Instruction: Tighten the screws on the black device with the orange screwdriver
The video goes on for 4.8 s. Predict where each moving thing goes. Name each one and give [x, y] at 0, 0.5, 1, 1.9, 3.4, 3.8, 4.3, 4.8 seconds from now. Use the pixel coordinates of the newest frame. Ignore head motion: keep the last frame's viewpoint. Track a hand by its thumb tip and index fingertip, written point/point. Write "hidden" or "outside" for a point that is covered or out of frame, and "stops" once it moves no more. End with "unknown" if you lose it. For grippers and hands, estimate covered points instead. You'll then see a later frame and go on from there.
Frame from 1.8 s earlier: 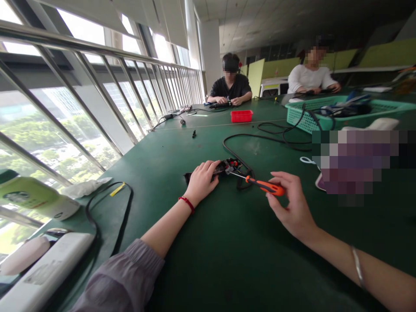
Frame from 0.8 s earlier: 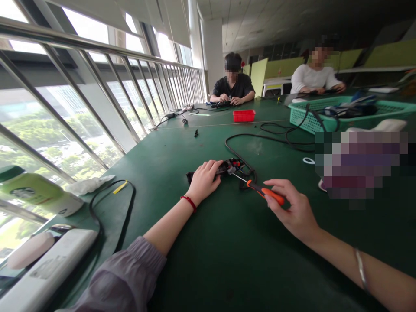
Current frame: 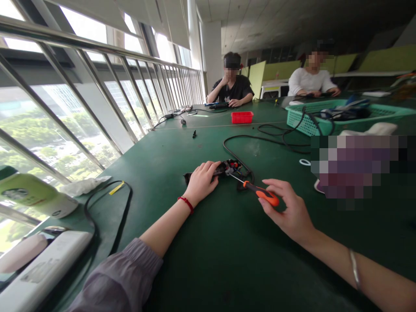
right hand: [262, 199]/[262, 185] [264, 196]/[265, 181] [261, 197]/[260, 182] [265, 195]/[267, 177] [264, 194]/[265, 179] [263, 196]/[262, 183] [261, 195]/[260, 185] [264, 194]/[264, 180]

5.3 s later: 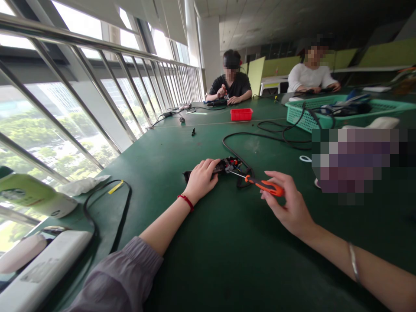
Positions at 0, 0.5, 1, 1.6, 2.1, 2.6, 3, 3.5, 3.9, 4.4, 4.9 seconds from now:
right hand: [264, 192]/[265, 175] [262, 192]/[274, 199] [266, 187]/[274, 195] [264, 189]/[269, 187] [261, 190]/[267, 192] [260, 192]/[264, 196] [262, 191]/[256, 188] [267, 187]/[261, 185] [264, 188]/[263, 178] [268, 186]/[270, 173] [269, 184]/[271, 173]

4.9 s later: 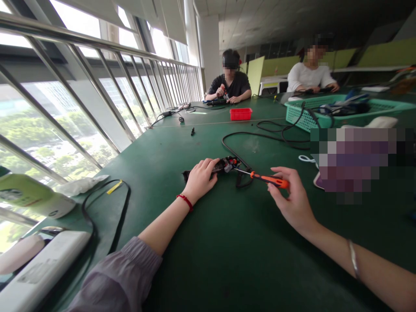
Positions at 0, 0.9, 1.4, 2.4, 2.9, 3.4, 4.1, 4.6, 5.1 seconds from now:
orange and black screwdriver: [266, 179] [263, 184] [265, 183] [269, 187] [267, 187] [268, 188] [267, 187] stops
left hand: [215, 173]/[220, 161] [224, 173]/[216, 164] [225, 174]/[216, 166] [221, 176]/[222, 164] stops
right hand: [268, 184]/[270, 172] [267, 185]/[265, 175] [271, 184]/[268, 173] [269, 189]/[268, 179] [266, 191]/[268, 177] [265, 189]/[266, 177] [263, 191]/[267, 174] [260, 192]/[262, 179] [260, 193]/[262, 180]

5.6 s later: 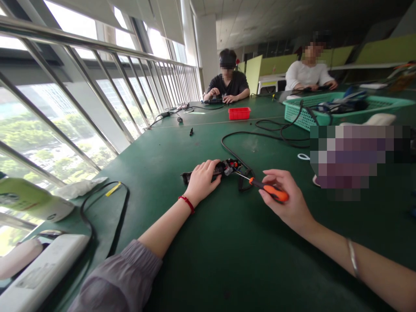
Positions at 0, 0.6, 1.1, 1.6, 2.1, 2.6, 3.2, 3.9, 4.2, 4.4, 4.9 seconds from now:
orange and black screwdriver: [264, 187] [263, 190] [263, 188] [262, 192] [263, 185] [262, 191] [258, 192] [252, 200] stops
black corded device with open casing: [219, 169] [219, 169] [219, 169] [219, 169] [220, 170] [219, 169] [220, 168] [177, 162] [141, 167] [140, 164] [144, 160]
left hand: [219, 175]/[220, 163] [219, 175]/[220, 163] [219, 175]/[220, 163] [219, 175]/[220, 163] [219, 176]/[220, 163] [219, 176]/[220, 163] [219, 175]/[219, 162] [179, 165]/[174, 155] [147, 167]/[141, 164] [144, 167]/[140, 160] [149, 163]/[147, 154]
right hand: [260, 192]/[263, 177] [258, 193]/[258, 180] [259, 194]/[261, 178] [258, 194]/[257, 183] [261, 192]/[262, 179] [258, 195]/[257, 183] [253, 199]/[249, 187] [251, 210]/[240, 200] stops

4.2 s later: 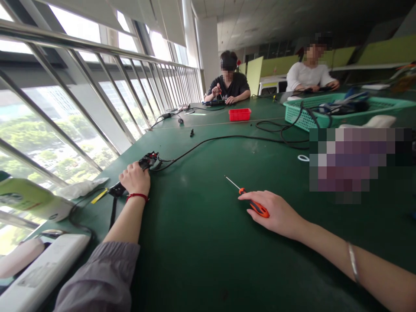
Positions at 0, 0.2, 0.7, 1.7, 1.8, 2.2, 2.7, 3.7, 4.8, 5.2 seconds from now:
orange and black screwdriver: [250, 201] [251, 201] [251, 200] [255, 187] [255, 189] [255, 187] [255, 186] [249, 192] stops
black corded device with open casing: [142, 167] [141, 165] [144, 160] [224, 172] [224, 172] [224, 172] [224, 172] [224, 172] [224, 176] [222, 177]
left hand: [147, 168]/[142, 165] [144, 167]/[140, 161] [149, 164]/[148, 155] [165, 169]/[169, 163] [162, 170]/[165, 168] [189, 182]/[191, 185] [230, 191]/[230, 191] [232, 193]/[230, 191] [224, 177]/[227, 178] [224, 177]/[227, 177]
right hand: [250, 211]/[239, 201] [250, 211]/[239, 201] [250, 211]/[239, 201] [255, 200]/[245, 187] [254, 200]/[245, 187] [253, 200]/[244, 186] [254, 200]/[245, 185] [252, 209]/[239, 194] [251, 208]/[247, 197] [250, 209]/[245, 197]

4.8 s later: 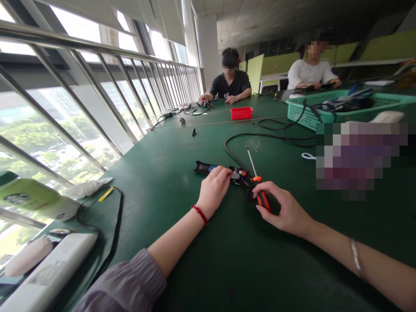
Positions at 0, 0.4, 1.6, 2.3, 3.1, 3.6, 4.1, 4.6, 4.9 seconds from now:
orange and black screwdriver: [260, 188] [258, 189] [264, 179] [259, 185] [259, 184] [257, 191] [263, 184] stops
left hand: [230, 175]/[233, 176] [229, 175]/[233, 175] [245, 194]/[251, 186] [246, 197]/[250, 193] [228, 181]/[232, 181] [224, 173]/[229, 170] [239, 178]/[241, 177] [238, 178]/[238, 179] [242, 184]/[245, 180]
right hand: [258, 205]/[254, 194] [257, 206]/[252, 195] [263, 190]/[258, 188] [263, 198]/[252, 190] [263, 199]/[252, 186] [259, 207]/[248, 192] [259, 202]/[253, 179] [262, 195]/[261, 181] [266, 195]/[264, 183]

